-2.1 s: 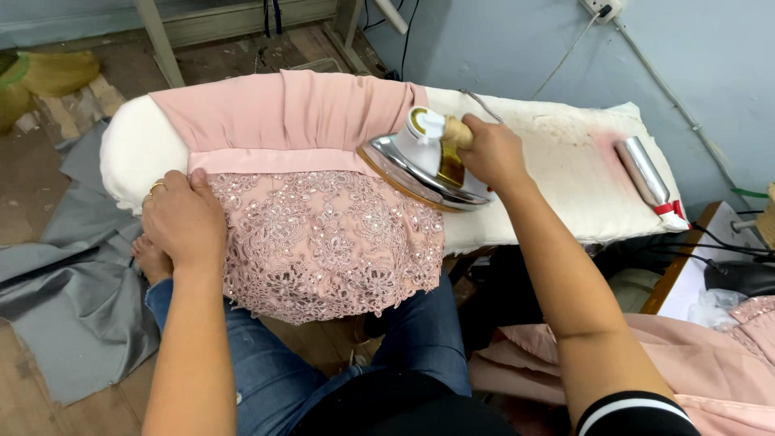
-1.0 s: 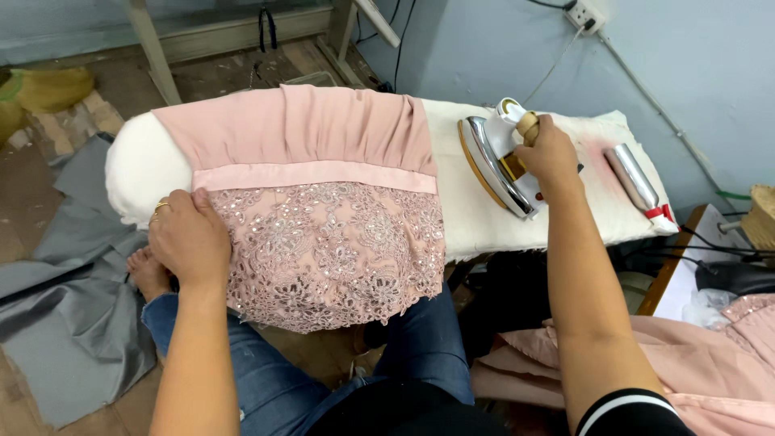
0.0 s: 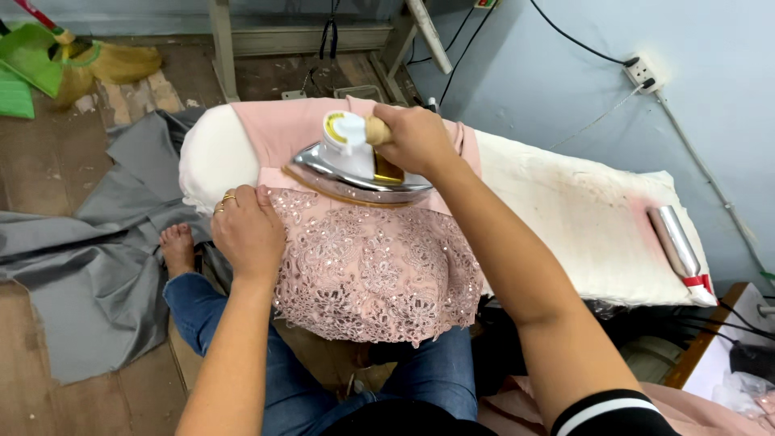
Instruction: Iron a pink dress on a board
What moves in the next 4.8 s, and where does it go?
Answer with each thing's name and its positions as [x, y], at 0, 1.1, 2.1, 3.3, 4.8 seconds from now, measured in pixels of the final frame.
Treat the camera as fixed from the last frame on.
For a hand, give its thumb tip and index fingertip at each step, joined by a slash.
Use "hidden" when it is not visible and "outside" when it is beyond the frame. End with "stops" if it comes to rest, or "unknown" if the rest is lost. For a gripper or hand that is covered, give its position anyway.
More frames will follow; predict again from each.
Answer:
chrome and white iron with wooden handle: [361, 162] [326, 169] [322, 159] [315, 136] [342, 186]
pink dress with sequined lace bodice: [366, 225] [360, 235] [358, 228] [360, 224] [363, 242]
left hand: [260, 186]/[254, 203] [252, 191]/[250, 203] [251, 195]/[251, 204] stops
right hand: [379, 144]/[372, 114] [344, 149]/[338, 121] [339, 131]/[339, 123] [331, 108]/[327, 95] [362, 161]/[345, 134]

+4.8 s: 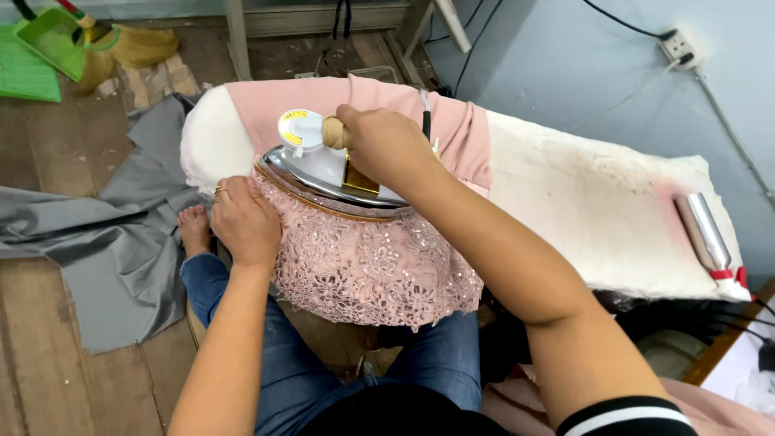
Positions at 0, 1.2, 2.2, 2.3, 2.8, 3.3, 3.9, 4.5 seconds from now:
chrome and white iron with wooden handle: [339, 170] [478, 208] [570, 219] [570, 217] [569, 213] [567, 207] [471, 199] [588, 217]
pink dress with sequined lace bodice: [363, 228] [361, 196] [367, 199] [369, 199] [367, 199] [365, 197] [358, 198] [366, 201]
left hand: [247, 182]/[247, 189] [244, 182]/[241, 193] [244, 183]/[241, 188] [246, 184]/[244, 189] [242, 180]/[243, 191] [250, 186]/[244, 188] [241, 183]/[239, 187] [288, 282]/[290, 265]
right hand: [359, 144]/[342, 115] [515, 195]/[515, 182] [608, 210]/[614, 195] [609, 212]/[615, 197] [607, 207]/[609, 199] [598, 198]/[609, 187] [503, 191]/[506, 166] [593, 204]/[647, 166]

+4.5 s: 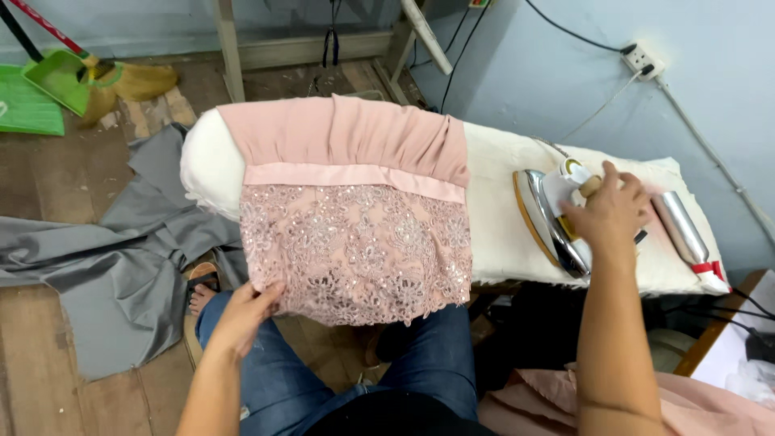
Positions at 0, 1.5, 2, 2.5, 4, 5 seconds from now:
chrome and white iron with wooden handle: [564, 218] [573, 205] stops
pink dress with sequined lace bodice: [354, 208] outside [352, 140] [389, 165] [338, 29] [378, 126]
left hand: [282, 285]/[284, 271] [308, 70]/[288, 57] [319, 203]/[315, 202] [418, 195]/[413, 193] outside [220, 123]/[239, 128]
right hand: [562, 202]/[607, 165] outside [276, 160]/[264, 147] [463, 183]/[453, 176] [474, 32]/[477, 11] [540, 100]/[559, 92]

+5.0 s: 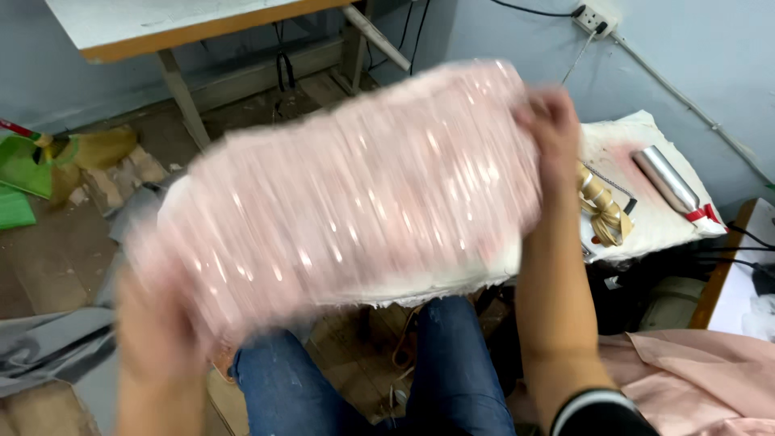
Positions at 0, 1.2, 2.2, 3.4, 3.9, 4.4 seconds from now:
chrome and white iron with wooden handle: [593, 208] [593, 208] [553, 204] [468, 220] [448, 204] [449, 211]
pink dress with sequined lace bodice: [351, 194] [339, 230] [342, 245] stops
left hand: [187, 258]/[209, 255] [234, 251]/[241, 262] [235, 271]/[242, 277] [242, 260]/[241, 271] [245, 261]/[245, 274] [241, 264]/[246, 276]
right hand: [508, 115]/[525, 103] [444, 115]/[454, 111] [586, 198]/[602, 170] [487, 197]/[494, 181] [464, 185]/[462, 160] [469, 188]/[468, 168]

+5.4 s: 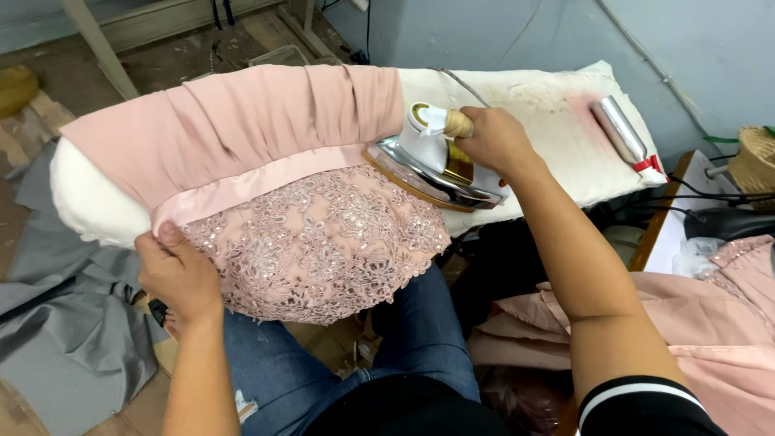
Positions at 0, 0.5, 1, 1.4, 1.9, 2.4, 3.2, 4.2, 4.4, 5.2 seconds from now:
chrome and white iron with wooden handle: [438, 160] [430, 160] [461, 155] [385, 158] [391, 161] [463, 166] [308, 174] [219, 209] [230, 208] [281, 186]
pink dress with sequined lace bodice: [283, 194] [285, 191] [282, 196] [277, 195] [276, 197] [283, 198] [274, 229] [280, 251] [285, 255] [257, 239]
left hand: [161, 226]/[166, 242] [159, 226]/[164, 244] [160, 227]/[164, 244] [157, 225]/[161, 240] [159, 227]/[164, 240] [162, 227]/[167, 241] [151, 227]/[160, 238] [173, 279]/[180, 274] [172, 281]/[176, 275] [166, 281]/[173, 274]
right hand: [459, 141]/[458, 124] [456, 142]/[449, 134] [488, 138]/[487, 129] [406, 138]/[402, 114] [411, 142]/[410, 119] [483, 149]/[486, 128] [326, 156]/[309, 124] [241, 188]/[219, 157] [251, 186]/[231, 155] [297, 158]/[285, 131]

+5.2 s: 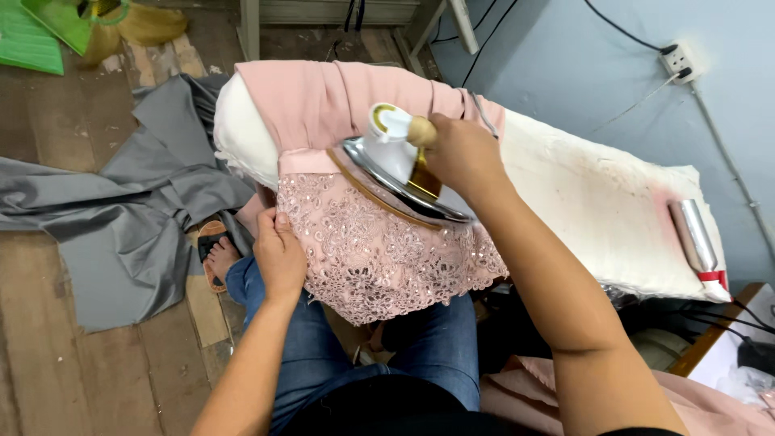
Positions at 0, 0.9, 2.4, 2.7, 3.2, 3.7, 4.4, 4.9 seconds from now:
chrome and white iron with wooden handle: [404, 170] [441, 167] [492, 201] [475, 164] [506, 179] [459, 125] [497, 125] [539, 166]
pink dress with sequined lace bodice: [358, 208] [366, 185] [377, 185] [381, 179] stops
left hand: [278, 214]/[282, 211] [287, 178]/[291, 193] [287, 184]/[283, 201] [289, 183]/[284, 199] [286, 184]/[280, 201] [290, 184]/[282, 202] [291, 182]/[286, 200] [293, 180]/[286, 197]
right hand: [430, 151]/[426, 126] [463, 151]/[461, 128] [506, 181]/[491, 160] [499, 160]/[494, 134] [531, 168]/[522, 144] [493, 115]/[482, 112] [539, 114]/[533, 103] [568, 158]/[570, 137]

